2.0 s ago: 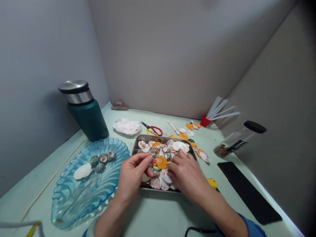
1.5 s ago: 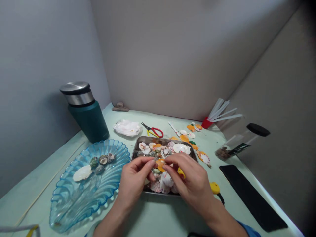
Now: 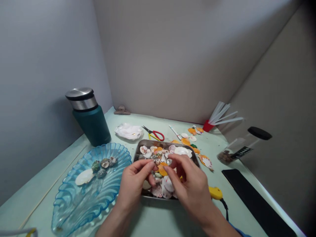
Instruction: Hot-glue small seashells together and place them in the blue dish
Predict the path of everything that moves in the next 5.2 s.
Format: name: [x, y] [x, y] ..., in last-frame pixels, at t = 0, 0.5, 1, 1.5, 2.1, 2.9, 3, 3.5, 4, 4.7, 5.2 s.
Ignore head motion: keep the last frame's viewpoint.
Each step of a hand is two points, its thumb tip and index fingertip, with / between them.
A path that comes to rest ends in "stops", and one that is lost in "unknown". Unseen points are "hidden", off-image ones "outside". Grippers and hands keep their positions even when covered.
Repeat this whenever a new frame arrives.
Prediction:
small brown glued seashell cluster: [156, 164] [159, 165] [156, 168] [161, 167] [161, 166] [160, 165] [159, 165] [162, 165] stops
left hand: [155, 162]/[156, 165] [156, 164]/[157, 166] [158, 166]/[157, 166] [159, 168]/[160, 167] [159, 169]/[160, 168] [158, 166]/[159, 167] [157, 165]/[158, 166] [159, 167]/[160, 170] [158, 168]/[159, 163] stops
right hand: [168, 168]/[166, 160] [163, 170]/[162, 171] [162, 176]/[155, 173] [168, 171]/[163, 169] [167, 171]/[162, 166] [168, 171]/[165, 160] [170, 170]/[168, 159] [165, 167]/[164, 171] [164, 166]/[165, 172] [163, 167]/[165, 175] [164, 167]/[165, 176]

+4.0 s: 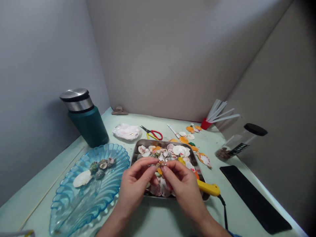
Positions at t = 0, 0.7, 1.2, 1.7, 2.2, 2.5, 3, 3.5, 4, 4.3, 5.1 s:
left hand: [156, 167]/[157, 162] [158, 169]/[157, 163] [157, 169]/[157, 164] [159, 169]/[157, 165] [159, 168]/[157, 164] [162, 172]/[156, 165] [161, 171]/[155, 163] [166, 175]/[159, 166] [161, 168]/[155, 160] [163, 168]/[157, 161] [163, 172]/[158, 163]
right hand: [161, 165]/[163, 171] [160, 166]/[162, 174] [161, 166]/[163, 175] [163, 167]/[163, 162] [172, 167]/[170, 155] [239, 177]/[243, 171] [236, 187]/[244, 179] [235, 189]/[232, 184] [177, 172]/[173, 167] [175, 168]/[172, 167] [169, 170]/[167, 165]

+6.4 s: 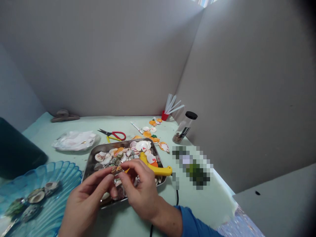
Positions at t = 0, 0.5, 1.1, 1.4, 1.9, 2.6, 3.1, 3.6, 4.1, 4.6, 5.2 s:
small brown glued seashell cluster: [117, 170] [117, 169] [117, 170] [118, 170] [117, 170] [118, 171] [116, 174] [116, 177] [117, 177] [114, 174] [114, 174]
right hand: [122, 175]/[119, 169] [122, 174]/[120, 169] [122, 175]/[119, 170] [122, 175]/[119, 169] [122, 175]/[121, 168] [124, 174]/[122, 169] [124, 175]/[119, 179] [117, 177]/[119, 177] [116, 177]/[119, 178] [117, 179]/[115, 171] [115, 179]/[114, 173]

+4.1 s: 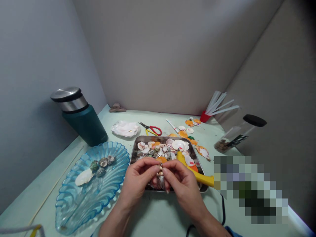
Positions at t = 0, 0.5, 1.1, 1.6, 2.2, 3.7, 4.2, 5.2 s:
left hand: [159, 167]/[158, 166] [155, 163]/[154, 161] [156, 162]/[155, 161] [157, 163]/[155, 161] [156, 161]/[155, 161] [158, 163]/[157, 163] [155, 165]/[153, 162] [159, 164]/[158, 160]
right hand: [162, 168]/[162, 170] [161, 170]/[158, 162] [161, 170]/[158, 163] [159, 171]/[159, 165] [162, 172]/[160, 172] [166, 170]/[164, 170] [165, 171]/[161, 171] [167, 170]/[164, 170]

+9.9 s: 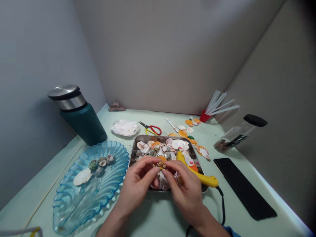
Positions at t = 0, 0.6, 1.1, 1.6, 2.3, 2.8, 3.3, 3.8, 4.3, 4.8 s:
yellow hot glue gun: [195, 174] [195, 174] [195, 174] [195, 174] [195, 174] [188, 181] [191, 179] [193, 174] stops
small brown glued seashell cluster: [161, 165] [162, 165] [160, 166] [161, 165] [161, 167] [149, 174] [147, 178] [145, 182] [143, 186] [143, 186]
left hand: [160, 167]/[162, 163] [161, 168]/[158, 162] [160, 166]/[156, 165] [161, 168]/[157, 161] [161, 172]/[161, 167] [146, 175]/[151, 169] [145, 173]/[152, 170] [170, 184]/[170, 180] [195, 204]/[197, 204] [188, 201]/[194, 198]
right hand: [166, 172]/[163, 166] [169, 170]/[165, 165] [167, 170]/[163, 166] [169, 169]/[164, 165] [167, 171]/[162, 167] [195, 179]/[190, 173] [219, 185]/[215, 181] [241, 188]/[248, 176] [233, 182]/[242, 173] [241, 189]/[248, 178]

